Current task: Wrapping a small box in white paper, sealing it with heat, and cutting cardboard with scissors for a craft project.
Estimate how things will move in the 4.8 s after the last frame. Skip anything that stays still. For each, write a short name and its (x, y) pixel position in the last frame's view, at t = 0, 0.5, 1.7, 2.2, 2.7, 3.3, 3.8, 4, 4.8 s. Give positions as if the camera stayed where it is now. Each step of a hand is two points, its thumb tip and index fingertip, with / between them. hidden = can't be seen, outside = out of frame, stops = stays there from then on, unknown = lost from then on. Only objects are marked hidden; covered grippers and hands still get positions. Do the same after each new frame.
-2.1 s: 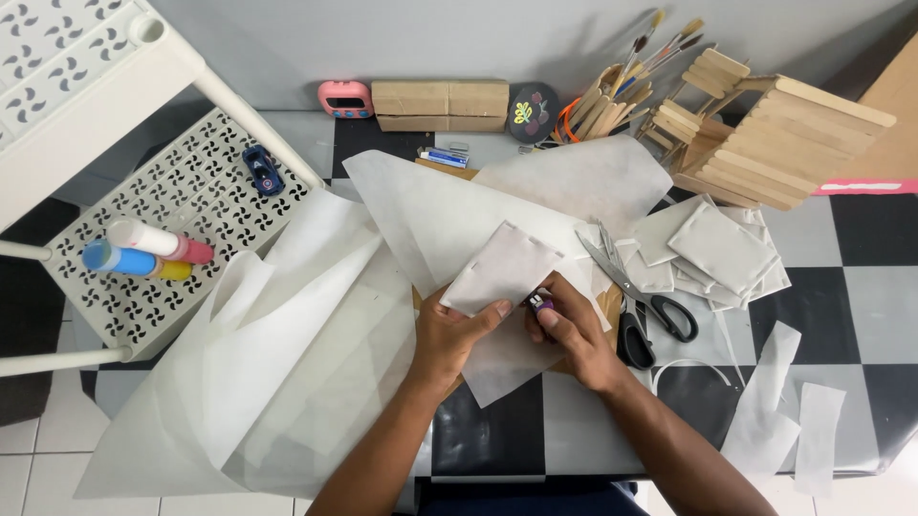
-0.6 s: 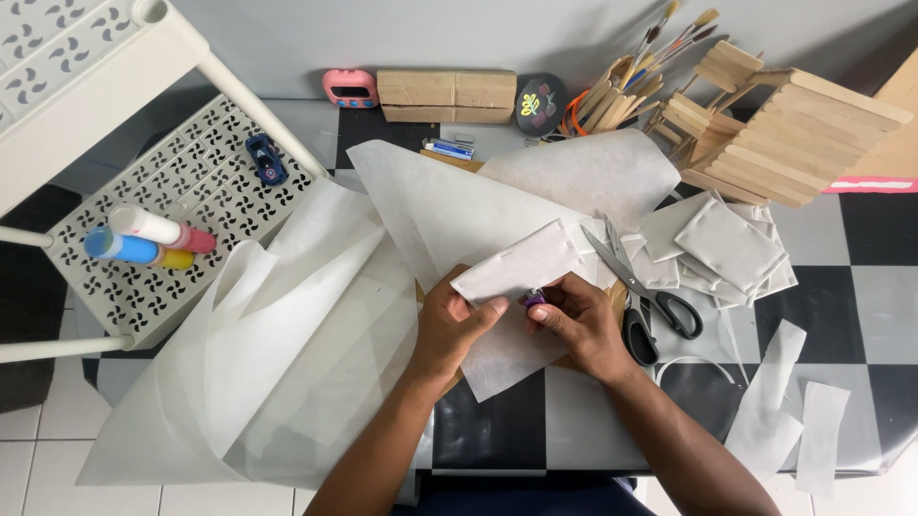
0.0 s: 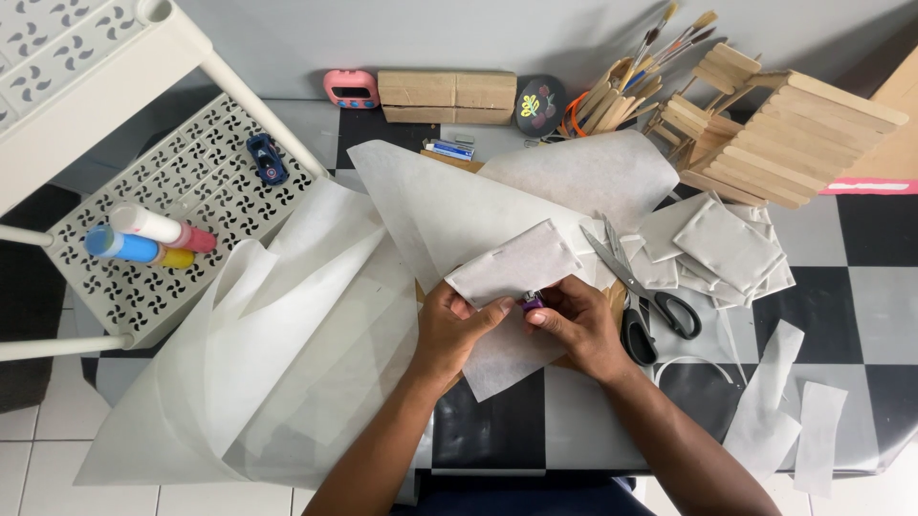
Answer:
white-wrapped cardboard rectangle: (512, 264) (512, 265) (494, 259) (510, 262) (507, 260) (506, 258) (510, 271) (522, 275) (518, 286)
small purple stapler: (532, 302) (532, 302) (581, 286) (586, 289) (583, 289) (577, 291) (585, 287) (601, 282) (603, 287)
left hand: (510, 307)/(495, 270) (511, 308)/(494, 268) (478, 283)/(470, 254) (489, 287)/(482, 271) (506, 298)/(497, 281) (503, 288)/(491, 270) (496, 282)/(492, 274) (499, 279)/(502, 281) (469, 273)/(471, 283)
right hand: (531, 314)/(531, 299) (533, 313)/(531, 298) (546, 293)/(550, 283) (549, 285)/(560, 302) (548, 285)/(560, 302) (546, 285)/(558, 298) (550, 286)/(559, 300) (566, 278)/(576, 291) (564, 281)/(575, 287)

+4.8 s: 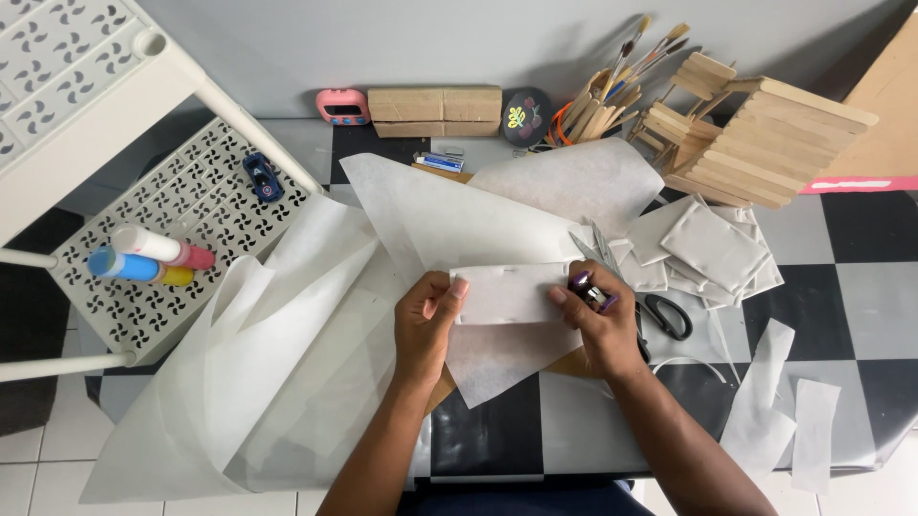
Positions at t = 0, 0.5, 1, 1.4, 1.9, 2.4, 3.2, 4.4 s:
white-wrapped cardboard rectangle: (509, 294) (490, 290) (456, 267) (447, 258) (511, 282) (688, 235) stops
small purple stapler: (591, 292) (548, 353) (539, 331) (509, 337) (527, 360) (527, 360) (554, 353) (619, 300)
white wrapping sheet: (466, 229) (466, 229) (466, 229) (466, 229) (466, 229) (466, 229) (473, 273) (437, 276)
left hand: (460, 283)/(463, 292) (468, 302)/(442, 246) (443, 287)/(417, 247) (439, 279)/(417, 251) (497, 315)/(476, 279) (452, 288)/(435, 259) (435, 293)/(361, 249) (291, 326)/(414, 341)
right hand: (553, 288)/(564, 294) (533, 329)/(521, 315) (521, 318)/(518, 290) (488, 367)/(490, 301) (536, 297)/(535, 259) (722, 284)/(794, 256) (554, 364)/(559, 329) (589, 315)/(617, 288)

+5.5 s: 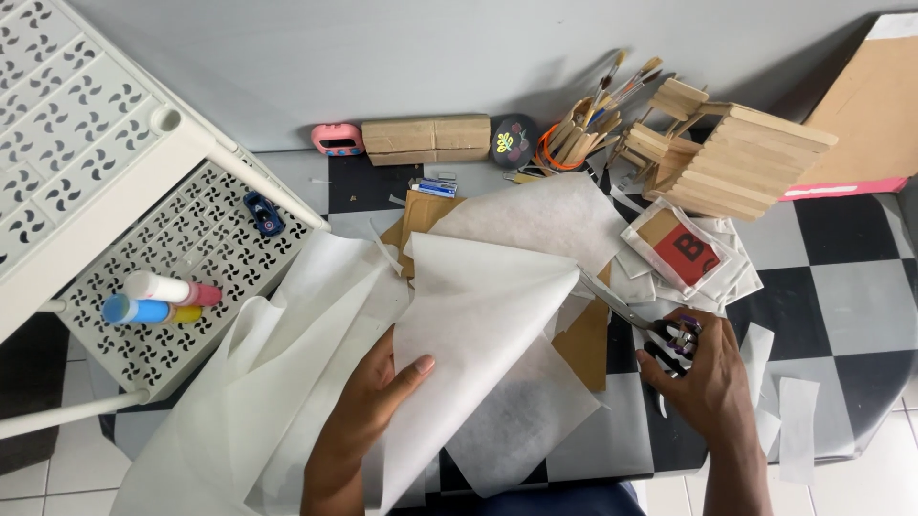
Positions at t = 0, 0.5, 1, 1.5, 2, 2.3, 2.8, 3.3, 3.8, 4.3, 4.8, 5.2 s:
small purple stapler: (674, 341) (664, 328) (654, 326) (673, 329) (666, 329) (653, 329) (631, 340) (627, 308) (619, 310) (601, 310) (547, 264) (542, 272)
white wrapping sheet: (473, 315) (467, 326) (459, 335) (451, 340) (439, 343) (464, 363) (461, 362) (473, 342) (482, 354) (497, 368) (491, 369) (438, 381)
left hand: (430, 354)/(426, 290) (411, 400)/(427, 332) (395, 416)/(415, 368) (377, 428)/(385, 404) (382, 476)/(384, 401) (418, 463)/(433, 380) (425, 465)/(436, 379) (437, 465)/(458, 394) (415, 416)/(437, 335) (460, 405)/(474, 366) (408, 446)/(389, 460) (337, 479)/(310, 462)
right hand: (642, 359)/(682, 316) (632, 341)/(673, 319) (621, 338)/(666, 314) (636, 332)/(685, 316) (631, 334)/(678, 319) (620, 337)/(666, 320) (598, 336)/(620, 313) (587, 318)/(603, 316) (559, 321)/(612, 328) (642, 303)/(580, 324) (523, 307)/(542, 251) (539, 284)/(552, 270)

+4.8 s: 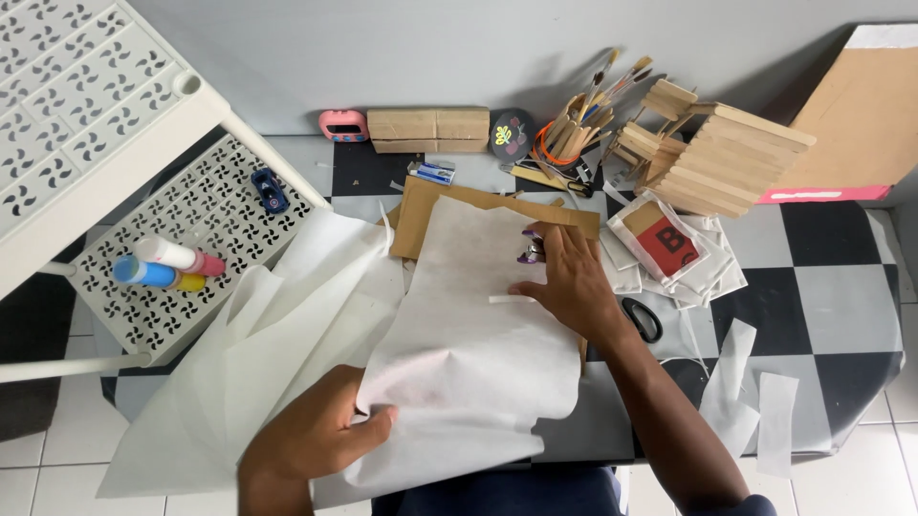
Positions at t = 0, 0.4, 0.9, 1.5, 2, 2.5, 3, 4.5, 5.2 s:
small purple stapler: (534, 248) (529, 256) (529, 292) (528, 309) (523, 296) (578, 305) hidden (553, 286) (553, 286)
white wrapping sheet: (473, 337) (423, 348) (401, 332) (399, 315) (409, 293) (418, 269) (330, 248) (310, 283) (319, 276)
notched brown cardboard sheet: (502, 205) (502, 205) (502, 205) (502, 205) (502, 205) (502, 205) (502, 205) (502, 205) (490, 270)
left hand: (393, 409)/(374, 422) (324, 441)/(299, 426) (250, 377)/(251, 346) (255, 367)/(231, 346) (426, 348)/(412, 311) (408, 323)/(422, 287) (314, 318)/(327, 288) (307, 336)/(303, 316) (333, 342)/(329, 327)
right hand: (511, 292)/(530, 238) (527, 270)/(540, 256) (523, 292)/(525, 273) (519, 315)/(530, 299) (523, 311)/(526, 293) (574, 321)/(581, 295) (496, 361)/(492, 306) (486, 365)/(484, 348) (487, 371)/(475, 332)

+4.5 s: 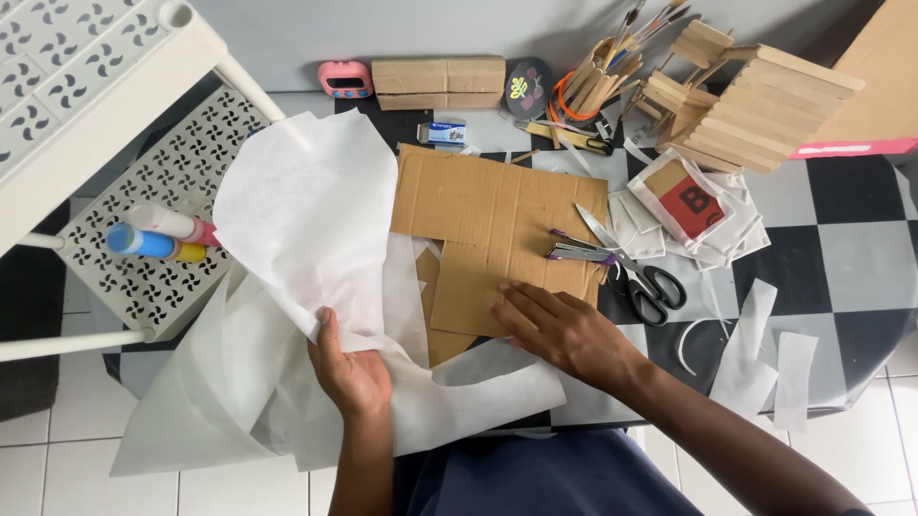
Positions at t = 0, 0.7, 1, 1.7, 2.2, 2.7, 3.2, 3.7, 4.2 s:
white-wrapped cardboard rectangle: (681, 198) (681, 198) (681, 198) (681, 198) (681, 198) (681, 198) (681, 198) (669, 194) (501, 262)
white wrapping sheet: (323, 251) (327, 246) (327, 244) (321, 249) (319, 256) (360, 382) (507, 335) stops
notched brown cardboard sheet: (509, 236) (503, 237) (505, 233) (507, 241) (514, 267) (485, 306) (481, 235) (496, 196) (512, 174)
left hand: (320, 307)/(313, 287) (345, 313)/(339, 298) (349, 319)/(346, 303) (349, 321)/(349, 309) (347, 331)/(341, 311) (468, 364)/(464, 330) (427, 310)/(431, 300) (464, 280)/(459, 283) (458, 268)/(472, 245)
right hand: (508, 332)/(505, 316) (505, 339)/(493, 299) (474, 335)/(482, 293) (489, 345)/(467, 345) (539, 356)/(547, 361) (536, 449)/(541, 447) (502, 402)/(508, 381) (681, 219)/(688, 205) (530, 286)/(551, 232)

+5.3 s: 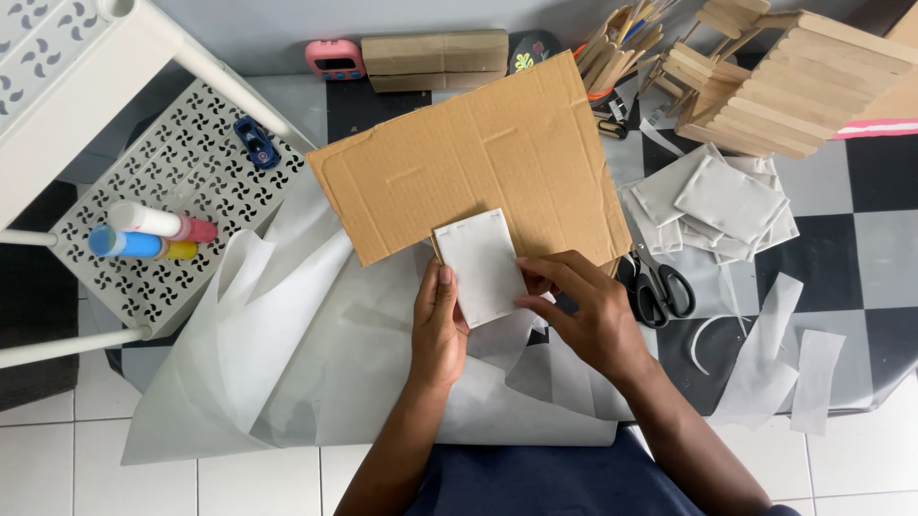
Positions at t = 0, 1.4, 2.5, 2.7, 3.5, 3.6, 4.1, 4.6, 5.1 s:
white-wrapped cardboard rectangle: (482, 268) (733, 205) stops
notched brown cardboard sheet: (480, 179) (457, 157) (472, 92) (473, 66) (497, 55) (499, 59) (495, 71) (497, 77) (492, 85)
black-handled scissors: (644, 268) (647, 271) (638, 314) (594, 320) (546, 287) (546, 287) (542, 296) (541, 307) (539, 313)
left hand: (447, 278)/(452, 253) (458, 287)/(430, 237) (460, 241)/(422, 182) (467, 225)/(418, 161) (480, 217)/(437, 155) (480, 220)/(439, 163) (482, 235)/(436, 175) (507, 240)/(445, 185) (504, 245)/(438, 182)
right hand: (514, 299)/(518, 260) (652, 304)/(669, 274) (626, 368)/(615, 317) (589, 383)/(576, 324) (563, 354)/(515, 295) (566, 354)/(515, 295) (552, 359)/(516, 290) (553, 370)/(514, 304) (548, 369)/(511, 305)

